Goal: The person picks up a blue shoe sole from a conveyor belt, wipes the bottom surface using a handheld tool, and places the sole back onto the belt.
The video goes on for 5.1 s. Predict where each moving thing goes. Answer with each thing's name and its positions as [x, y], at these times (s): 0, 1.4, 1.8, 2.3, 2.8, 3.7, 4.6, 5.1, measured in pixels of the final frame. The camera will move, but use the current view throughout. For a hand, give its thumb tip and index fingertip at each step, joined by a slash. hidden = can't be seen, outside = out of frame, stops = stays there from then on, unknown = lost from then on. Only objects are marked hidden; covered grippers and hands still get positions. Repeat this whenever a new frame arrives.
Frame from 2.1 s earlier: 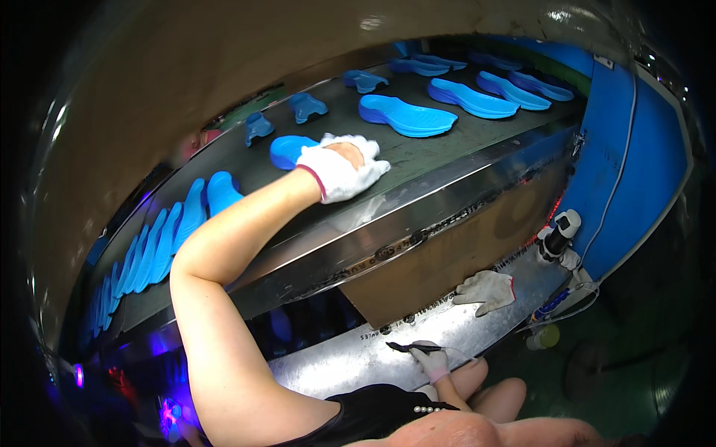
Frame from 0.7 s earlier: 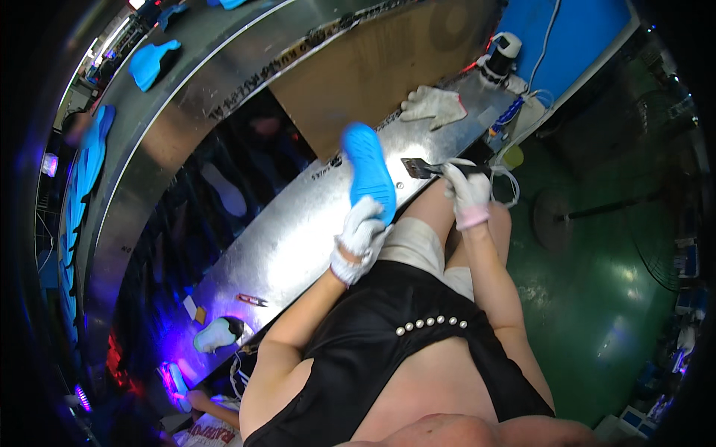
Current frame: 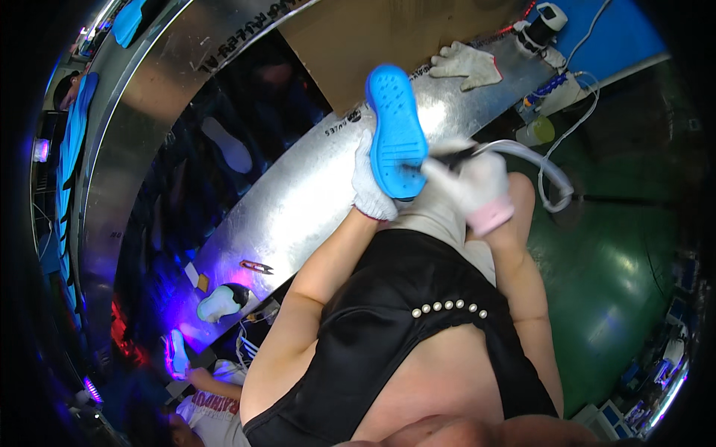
black brush with tube: [445, 160] [446, 231] [443, 224] [466, 227] [468, 204] [493, 147] [466, 138] [452, 142]
blue shoe sole: [397, 132] [434, 152] [426, 149] [412, 127] [330, 142] hidden hidden hidden
blue shoe sole: hidden hidden hidden hidden [65, 122] [87, 104] [402, 132] [429, 139]
left hand: [360, 134]/[400, 126] [410, 115]/[428, 126] [398, 140]/[417, 110] [370, 86]/[420, 118] [266, 142]/[363, 126] [105, 125]/[97, 113] [368, 137]/[422, 143] [359, 159]/[425, 138]
right hand: [427, 169]/[431, 161] [429, 232]/[422, 216] [455, 232]/[442, 218] [469, 226]/[464, 209] [469, 217]/[473, 193] [492, 151]/[496, 139] [475, 134]/[473, 134] [441, 138]/[449, 129]

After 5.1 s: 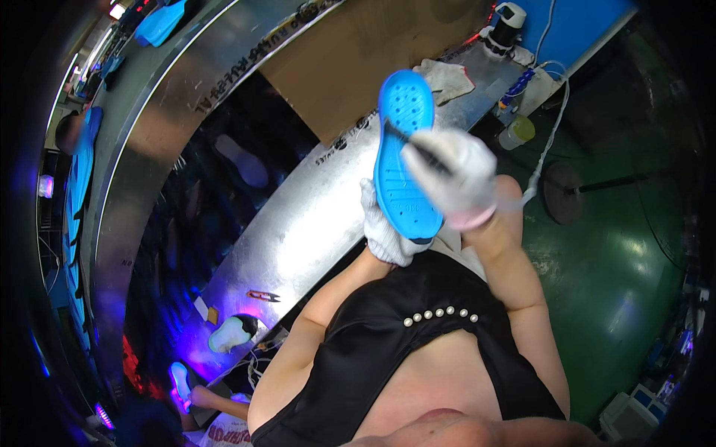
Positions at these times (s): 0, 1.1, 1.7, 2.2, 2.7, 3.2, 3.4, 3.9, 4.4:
black brush with tube: [423, 152] [423, 216] [438, 246] [447, 232] [425, 235] [439, 190] [468, 170] [476, 148] [421, 138]
blue shoe sole: [407, 154] [428, 158] [412, 165] [398, 155] [391, 136] [125, 70] stops
blue shoe sole: hidden hidden hidden hidden hidden [64, 165] [73, 144] [115, 198] [389, 162]
left hand: [347, 183]/[404, 154] [363, 126]/[420, 134] [369, 129]/[385, 134] [337, 119]/[370, 130] [311, 112]/[379, 123] [149, 106]/[195, 77] [73, 158]/[63, 141] [189, 233]/[180, 224] [354, 185]/[361, 173]
right hand: [413, 150]/[418, 140] [414, 225]/[407, 209] [441, 233]/[425, 224] [450, 229]/[435, 220] [422, 250]/[416, 230] [435, 204]/[435, 186] [470, 179]/[464, 158] [474, 150]/[475, 142] [414, 139]/[417, 145]

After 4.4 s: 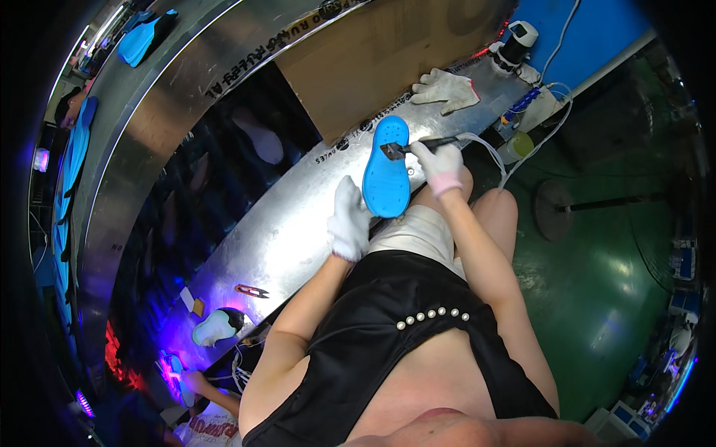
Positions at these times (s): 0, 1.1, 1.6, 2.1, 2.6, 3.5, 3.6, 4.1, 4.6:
black brush with tube: [421, 145] [439, 166] [428, 216] [419, 238] [412, 246] [388, 250] [380, 219] [393, 235] [400, 209]
blue shoe sole: [387, 167] [384, 149] [389, 143] [415, 169] [392, 159] [364, 159] [362, 150] [72, 135] [116, 70]
left hand: [351, 187]/[358, 175] [338, 160]/[404, 150] [323, 128]/[400, 132] [373, 138]/[390, 137] [351, 134]/[363, 113] [312, 113]/[363, 124] [303, 104]/[364, 116] [70, 193]/[104, 120] [137, 81]/[118, 75]
right hand: [413, 146]/[416, 151] [421, 173]/[428, 159] [405, 226]/[407, 208] [415, 238]/[401, 231] [423, 246]/[402, 232] [387, 250]/[375, 241] [371, 238]/[361, 224] [387, 251]/[386, 229] [394, 225]/[393, 200]

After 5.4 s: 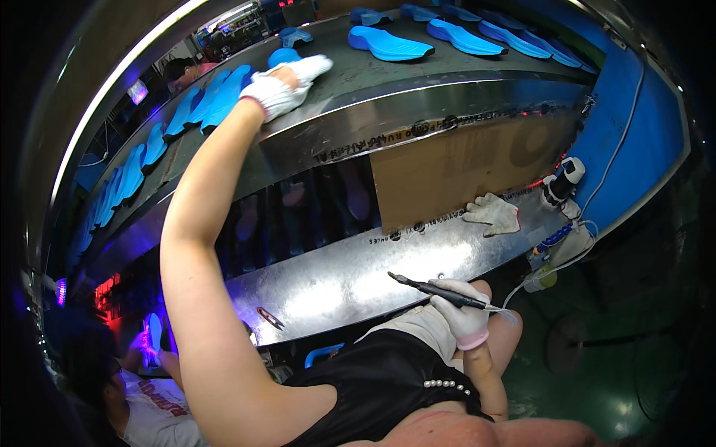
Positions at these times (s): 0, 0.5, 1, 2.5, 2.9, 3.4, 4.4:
black brush with tube: [440, 292] [456, 287] [452, 278] [440, 272] [417, 304] [425, 320] [435, 321]
blue shoe sole: [389, 45] [377, 40] [355, 47] stops
blue shoe sole: [284, 65] [268, 71] stops
blue shoe sole: hidden [180, 114] [177, 112] [427, 269] [430, 257] [430, 247] [440, 266]
left hand: [306, 80]/[325, 65] [424, 53]/[425, 45] [187, 100]/[193, 88] [402, 263]/[437, 271] [400, 254]/[445, 256] [398, 227]/[445, 248] [410, 253]/[432, 236]
right hand: [430, 300]/[435, 283] [446, 295]/[452, 280] [447, 287]/[454, 270] [429, 272]/[436, 271] [410, 298]/[414, 290] [428, 321]/[425, 312] [443, 329]/[433, 315]

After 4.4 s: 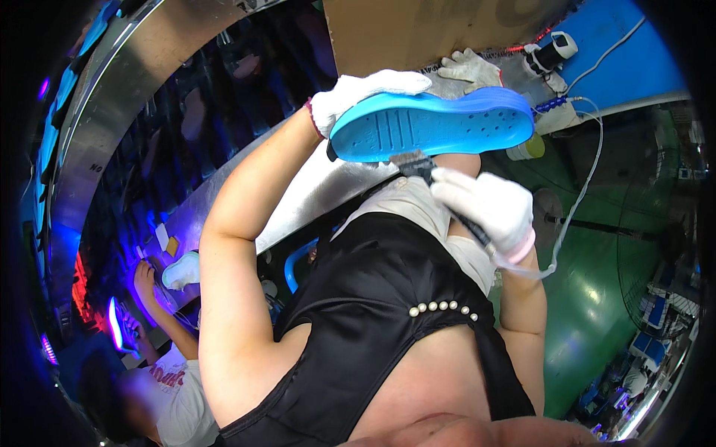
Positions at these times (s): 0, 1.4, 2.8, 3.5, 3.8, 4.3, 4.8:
black brush with tube: [445, 197] [464, 185] [474, 138] [473, 133] [460, 153] [469, 169] [442, 194]
blue shoe sole: [431, 125] hidden outside stops
blue shoe sole: hidden hidden [420, 142] [445, 122] [437, 119] [441, 112] [447, 146]
left hand: [395, 109]/[421, 87] outside [397, 184]/[398, 169] [391, 116]/[445, 124] [389, 119]/[450, 131] [374, 76]/[445, 98] [432, 99]/[446, 112]
right hand: [456, 206]/[444, 188] [450, 197]/[461, 173] [472, 132]/[470, 135] [452, 142]/[461, 136] [452, 156]/[457, 147] [440, 187]/[445, 169] [444, 219]/[433, 196]

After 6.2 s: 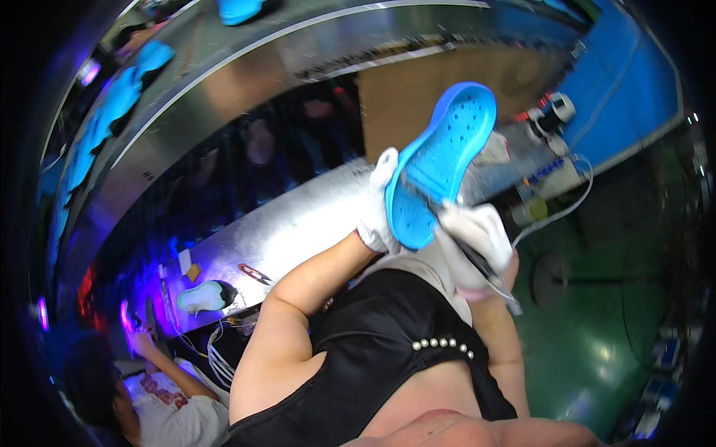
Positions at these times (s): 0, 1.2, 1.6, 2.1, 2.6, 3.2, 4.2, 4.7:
black brush with tube: [453, 232] [501, 208] [531, 225] [433, 188] [421, 231] [427, 249] [449, 266] [473, 253]
blue shoe sole: [439, 164] [202, 37] [202, 37] [202, 37] [202, 37] hidden hidden hidden
blue shoe sole: hidden [120, 89] [420, 191] [410, 188] [423, 185] [427, 176] [439, 205] [428, 185]
left hand: [385, 147]/[438, 156] [118, 63]/[122, 37] [418, 250]/[427, 238] [381, 187]/[422, 193] [401, 187]/[440, 193] [393, 159]/[443, 175] [407, 188]/[430, 176] [400, 180]/[423, 149]
right hand: [436, 230]/[447, 224] [513, 217]/[514, 199] [533, 218]/[531, 212] [425, 191]/[431, 191] [423, 225]/[427, 215] [427, 247]/[426, 236] [446, 264]/[438, 248] [470, 253]/[462, 239]

